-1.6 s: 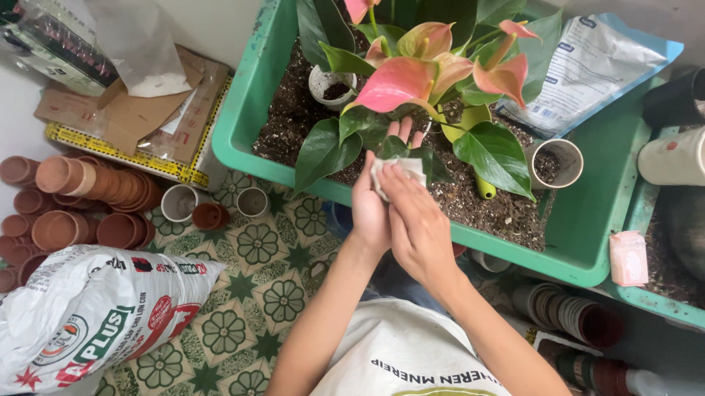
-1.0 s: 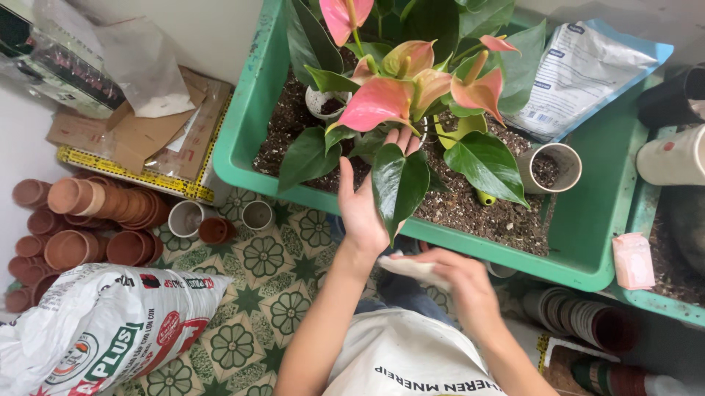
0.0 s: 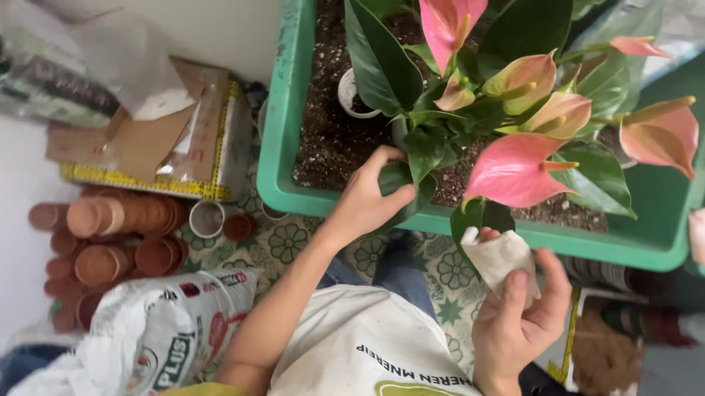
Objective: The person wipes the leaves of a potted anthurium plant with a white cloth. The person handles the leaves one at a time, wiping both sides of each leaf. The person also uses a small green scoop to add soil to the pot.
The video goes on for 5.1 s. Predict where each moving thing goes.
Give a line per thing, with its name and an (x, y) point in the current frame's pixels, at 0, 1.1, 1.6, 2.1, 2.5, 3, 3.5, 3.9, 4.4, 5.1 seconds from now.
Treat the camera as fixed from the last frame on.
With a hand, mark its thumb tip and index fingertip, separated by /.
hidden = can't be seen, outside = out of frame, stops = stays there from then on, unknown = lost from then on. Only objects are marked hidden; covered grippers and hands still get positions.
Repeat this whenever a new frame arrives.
white cloth: (501, 261) (426, 170) (427, 168) (427, 166) (437, 168) (413, 182) (413, 200) (426, 172) (403, 209) (428, 281)
left hand: (413, 190)/(407, 157) (414, 169)/(431, 156) (405, 169)/(425, 159) (395, 157)/(425, 154) (394, 158)/(426, 158) (373, 134)/(430, 150) (370, 124)/(435, 145) (350, 142)/(426, 152) (361, 150)/(429, 159) (364, 151)/(424, 162)
right hand: (512, 275)/(525, 249) (424, 233)/(428, 172) (461, 220)/(466, 185) (389, 216)/(406, 169) (386, 211)/(407, 164) (378, 224)/(384, 180) (387, 237)/(387, 201) (424, 223)/(430, 184) (374, 253)/(382, 210) (462, 295)/(474, 265)

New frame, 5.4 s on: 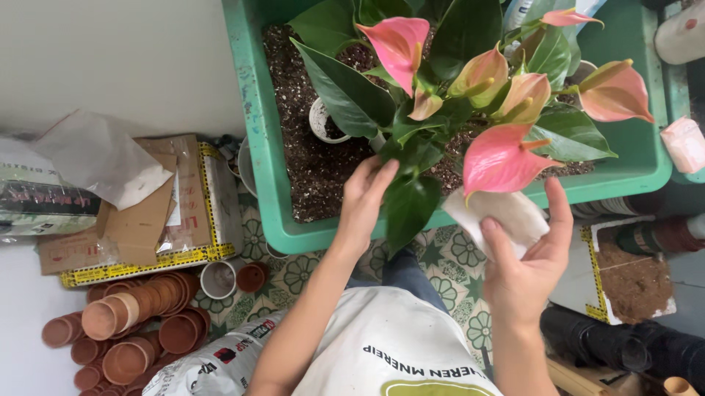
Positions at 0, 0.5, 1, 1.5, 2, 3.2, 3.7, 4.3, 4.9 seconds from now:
white cloth: (498, 220) (429, 173) (408, 140) (406, 144) (405, 137) (397, 161) (455, 168) (426, 172) (398, 177)
left hand: (390, 167)/(393, 158) (382, 150)/(391, 142) (377, 151)/(390, 147) (388, 157)/(405, 148) (397, 164)/(403, 142) (362, 149)/(401, 129) (405, 169)/(401, 134) (372, 154)/(388, 136) (374, 151)/(393, 139)
right hand: (487, 225)/(543, 185) (430, 190)/(434, 167) (400, 169)/(399, 139) (409, 174)/(403, 141) (408, 158)/(404, 130) (413, 171)/(406, 144) (460, 175)/(457, 157) (419, 156)/(402, 132) (405, 183)/(392, 153)

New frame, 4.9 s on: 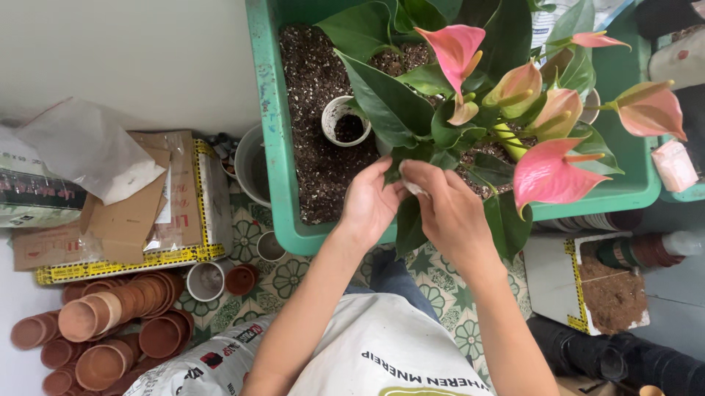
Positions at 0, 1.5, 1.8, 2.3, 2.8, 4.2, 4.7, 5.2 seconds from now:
white cloth: (414, 187) (445, 293) (458, 306) (500, 309) (526, 304) hidden (524, 238) (485, 286)
potted pink anthurium plant: (485, 108) (485, 108) (463, 116) (441, 110) (463, 116) (554, 152) stops
left hand: (386, 159)/(405, 148) (373, 138)/(371, 138) (387, 142)/(389, 133) (378, 128)/(382, 119) (398, 157)/(397, 149) (507, 215)/(521, 214) (484, 217)/(497, 217) (499, 204)/(521, 208)
right hand: (420, 194)/(410, 164) (461, 291)/(466, 287) (473, 308)/(477, 303) (509, 303)/(514, 297) (537, 299)/(540, 287) (505, 257)/(519, 231) (508, 266)/(515, 239) (496, 311)/(489, 288)

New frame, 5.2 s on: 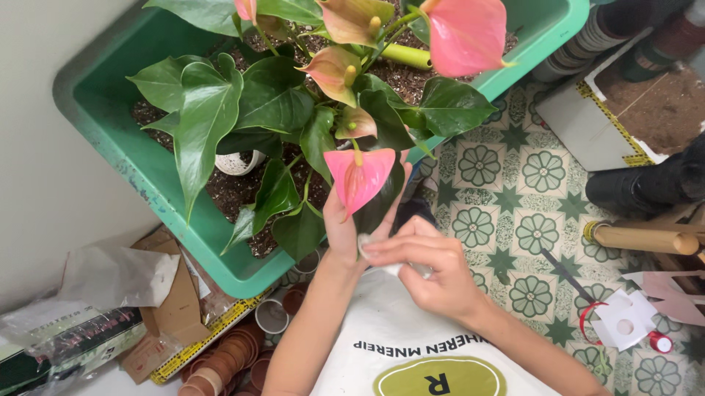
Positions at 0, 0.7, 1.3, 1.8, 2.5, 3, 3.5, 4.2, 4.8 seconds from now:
white cloth: (378, 254) (382, 174) (395, 174) (383, 187) (365, 207) (406, 245) (391, 243) (373, 241) (406, 306)
left hand: (347, 166)/(383, 148) (346, 174)/(375, 147) (357, 162)/(379, 147) (358, 159)/(373, 146) (362, 143)/(394, 142) (367, 141)/(410, 137) (372, 154)/(403, 143) (334, 135)/(387, 119) (289, 254)/(296, 249)
right hand: (408, 268)/(375, 257) (387, 179)/(383, 159) (381, 162)/(389, 148) (377, 170)/(377, 155) (370, 210)/(358, 201) (415, 245)/(398, 233) (420, 196)/(396, 167) (397, 256)/(368, 249) (414, 287)/(412, 277)

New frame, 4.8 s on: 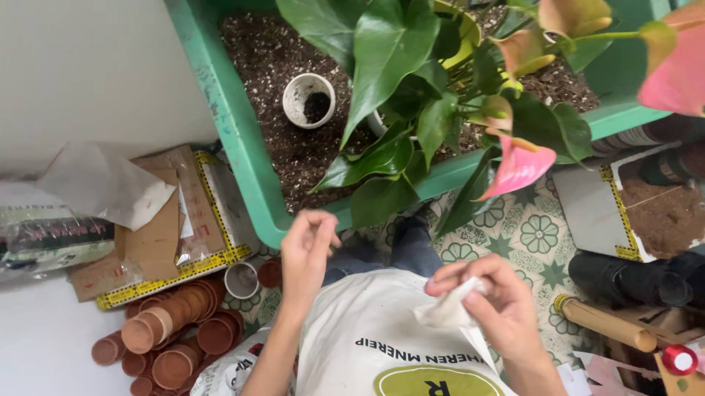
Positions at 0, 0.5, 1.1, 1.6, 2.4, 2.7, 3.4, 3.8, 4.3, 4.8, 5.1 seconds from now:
white cloth: (452, 306) (379, 208) (395, 170) (384, 169) (378, 175) (395, 169) (392, 194) (385, 186) (390, 256) (417, 281) (417, 182)
left hand: (338, 221)/(342, 219) (372, 174)/(408, 158) (373, 161)/(408, 132) (371, 155)/(409, 126) (372, 153)/(406, 120) (369, 155)/(406, 125) (351, 146)/(407, 122) (345, 144)/(406, 120) (339, 141)/(407, 120) (339, 145)/(408, 125) (348, 145)/(417, 129)
right hand: (466, 290)/(465, 281) (396, 237)/(380, 219) (377, 233)/(394, 181) (372, 226)/(387, 173) (368, 223)/(382, 173) (388, 207)/(400, 161) (382, 244)/(400, 190) (377, 235)/(388, 182) (407, 269)/(391, 246) (433, 291)/(414, 267) (439, 218)/(418, 183)

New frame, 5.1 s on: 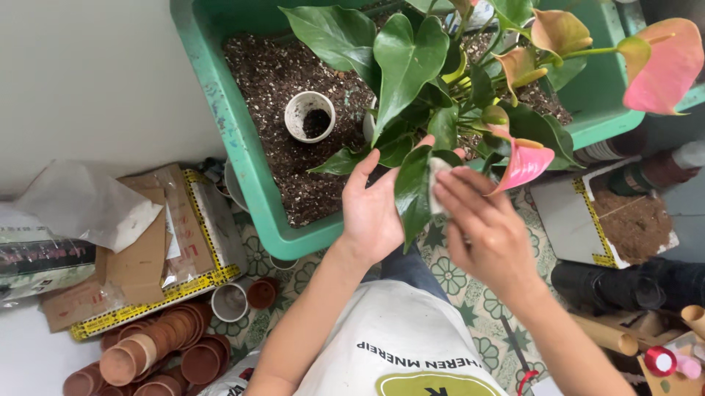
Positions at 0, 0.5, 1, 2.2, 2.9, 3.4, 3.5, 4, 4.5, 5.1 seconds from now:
white cloth: (437, 184) (440, 253) (398, 275) (401, 265) (412, 307) (483, 370) (486, 373) (449, 323) (437, 229) (398, 177)
left hand: (375, 149)/(436, 136) (355, 205)/(380, 192) (406, 281)/(401, 265) (392, 321)/(387, 275) (362, 294)/(361, 285) (464, 337)/(457, 317) (463, 333)/(463, 317) (425, 341)/(415, 327) (370, 177)/(375, 140) (381, 175)/(391, 176)
right hand: (457, 218)/(440, 184) (468, 269)/(453, 247) (417, 271)/(415, 256) (415, 279)/(422, 252) (432, 354)/(452, 291) outside/(484, 373) outside/(494, 377) (445, 331)/(444, 306) (422, 221)/(432, 208) (388, 179)/(394, 158)

